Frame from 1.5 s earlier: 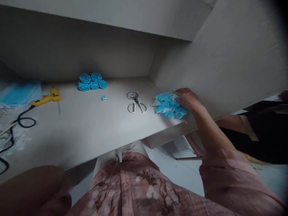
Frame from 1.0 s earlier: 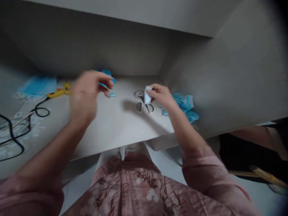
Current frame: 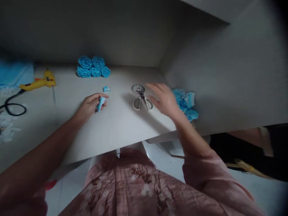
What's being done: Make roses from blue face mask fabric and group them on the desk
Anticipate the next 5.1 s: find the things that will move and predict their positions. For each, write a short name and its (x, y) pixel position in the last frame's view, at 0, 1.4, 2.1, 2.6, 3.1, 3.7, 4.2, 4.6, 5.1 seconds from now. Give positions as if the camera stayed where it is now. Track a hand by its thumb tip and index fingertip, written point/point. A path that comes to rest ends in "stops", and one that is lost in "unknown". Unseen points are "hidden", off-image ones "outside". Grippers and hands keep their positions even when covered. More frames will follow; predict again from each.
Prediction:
blue mask fabric piece with white backing: (101, 104) (92, 109) stops
pale blue rectangular mask piece: hidden (103, 133) (103, 133) (103, 133) (103, 133) (104, 115) (105, 111) (103, 109) (91, 113)
whitish rectangular mask piece: hidden (114, 121) (114, 121) (114, 122) (113, 116) (114, 109) (115, 98) (114, 97) (121, 102)
left hand: (104, 101)/(108, 98) (88, 101)/(89, 97) (84, 102)/(87, 100) (84, 102)/(87, 100) (93, 110)/(91, 109) (110, 112)/(110, 96) (105, 110)/(106, 91) (102, 107)/(103, 87) (96, 100)/(101, 91)
right hand: (149, 94)/(146, 84) (110, 105)/(103, 99) (108, 110)/(102, 110) (110, 117)/(108, 114) (113, 113)/(109, 109) (112, 107)/(107, 99) (117, 92)/(115, 87) (117, 91)/(117, 85) (119, 89)/(117, 92)

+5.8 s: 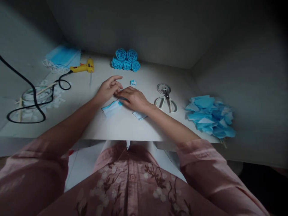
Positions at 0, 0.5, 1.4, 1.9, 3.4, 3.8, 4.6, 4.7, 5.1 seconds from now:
blue mask fabric piece with white backing: (120, 103) (134, 94) (133, 94) (134, 94) (132, 92) (133, 89) (140, 79) (140, 82) (142, 80)
left hand: (120, 86)/(122, 79) (125, 83)/(127, 87) (129, 86)/(126, 96) (130, 92)/(126, 95) (128, 91)/(125, 93) (124, 83)/(125, 89) (139, 86)/(134, 89) (138, 87)/(133, 91) (141, 90)/(136, 91)
right hand: (122, 100)/(116, 98) (138, 87)/(135, 88) (133, 86)/(137, 91) (137, 83)/(136, 91) (133, 89)/(131, 80) (136, 85)/(137, 74) (149, 76)/(141, 86) (140, 83)/(142, 90) (141, 81)/(144, 89)

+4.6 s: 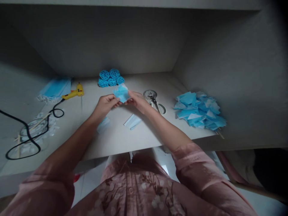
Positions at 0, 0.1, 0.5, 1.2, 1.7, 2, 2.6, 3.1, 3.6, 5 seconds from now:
blue mask fabric piece with white backing: (122, 93) (122, 96) (124, 93) (123, 93) (119, 98) (122, 102) (125, 104) (122, 101) stops
left hand: (122, 99)/(119, 103) (121, 100)/(119, 104) (125, 103)/(121, 104) (120, 102)/(118, 105) (116, 95)/(117, 100) (121, 98)/(119, 106) stops
right hand: (126, 90)/(125, 98) (120, 97)/(127, 101) (122, 95)/(129, 101) (123, 93)/(127, 101) (120, 98)/(124, 104) (123, 95)/(125, 99) (125, 93)/(128, 101) (122, 96)/(125, 99) (119, 100)/(125, 101) (121, 98)/(125, 100)

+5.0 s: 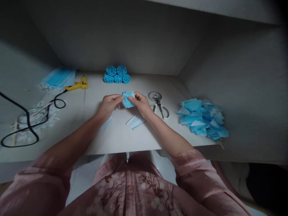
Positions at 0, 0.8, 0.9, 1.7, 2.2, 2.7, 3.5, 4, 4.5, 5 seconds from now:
left hand: (127, 97)/(123, 102) (129, 99)/(127, 102) (129, 98)/(127, 102) (122, 93)/(121, 96) (121, 92)/(120, 95) (126, 96)/(126, 101) (123, 100)/(124, 101) (122, 90)/(122, 94) (123, 94)/(119, 99) (128, 97)/(125, 100)
right hand: (128, 96)/(130, 98) (130, 92)/(132, 96) (131, 91)/(133, 96) (139, 84)/(133, 92) (129, 94)/(132, 99) (129, 95)/(130, 98) (123, 97)/(128, 102) (128, 95)/(130, 100) (131, 92)/(131, 95) (130, 93)/(133, 99)

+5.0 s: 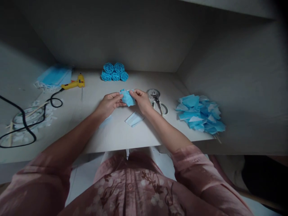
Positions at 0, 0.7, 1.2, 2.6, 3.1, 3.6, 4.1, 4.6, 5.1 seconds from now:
blue mask fabric piece with white backing: (128, 98) (124, 93) (128, 97) (122, 92) (125, 93) (126, 94) (124, 96) (129, 96) (130, 93)
left hand: (126, 95)/(123, 98) (120, 88)/(118, 94) (123, 93)/(121, 96) (119, 93)/(118, 85) (123, 96)/(124, 88) (127, 98)/(124, 85) (125, 99)/(121, 84) (125, 97)/(121, 83) (129, 97)/(132, 101)
right hand: (128, 91)/(131, 97) (130, 91)/(130, 94) (132, 90)/(132, 95) (133, 91)/(130, 89) (130, 97)/(133, 99) (131, 97)/(134, 99) (130, 97)/(131, 97) (130, 99)/(132, 86) (131, 97)/(135, 84)

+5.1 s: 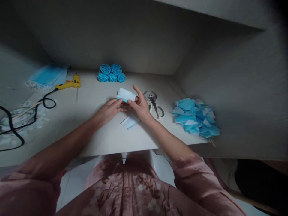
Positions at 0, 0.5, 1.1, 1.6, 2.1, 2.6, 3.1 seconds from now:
blue mask fabric piece with white backing: (126, 95) (129, 111) (130, 109) (130, 112) (129, 109) (123, 100) (123, 96)
left hand: (125, 99)/(128, 103) (129, 109)/(127, 114) (129, 111)/(126, 116) (130, 112)/(127, 116) (130, 109)/(125, 113) (123, 99)/(122, 103) (124, 100)/(123, 102)
right hand: (127, 100)/(131, 86) (124, 104)/(123, 91) (130, 96)/(128, 90) (126, 101)/(126, 91) (130, 96)/(129, 86) (125, 106)/(120, 100) (125, 104)/(124, 105)

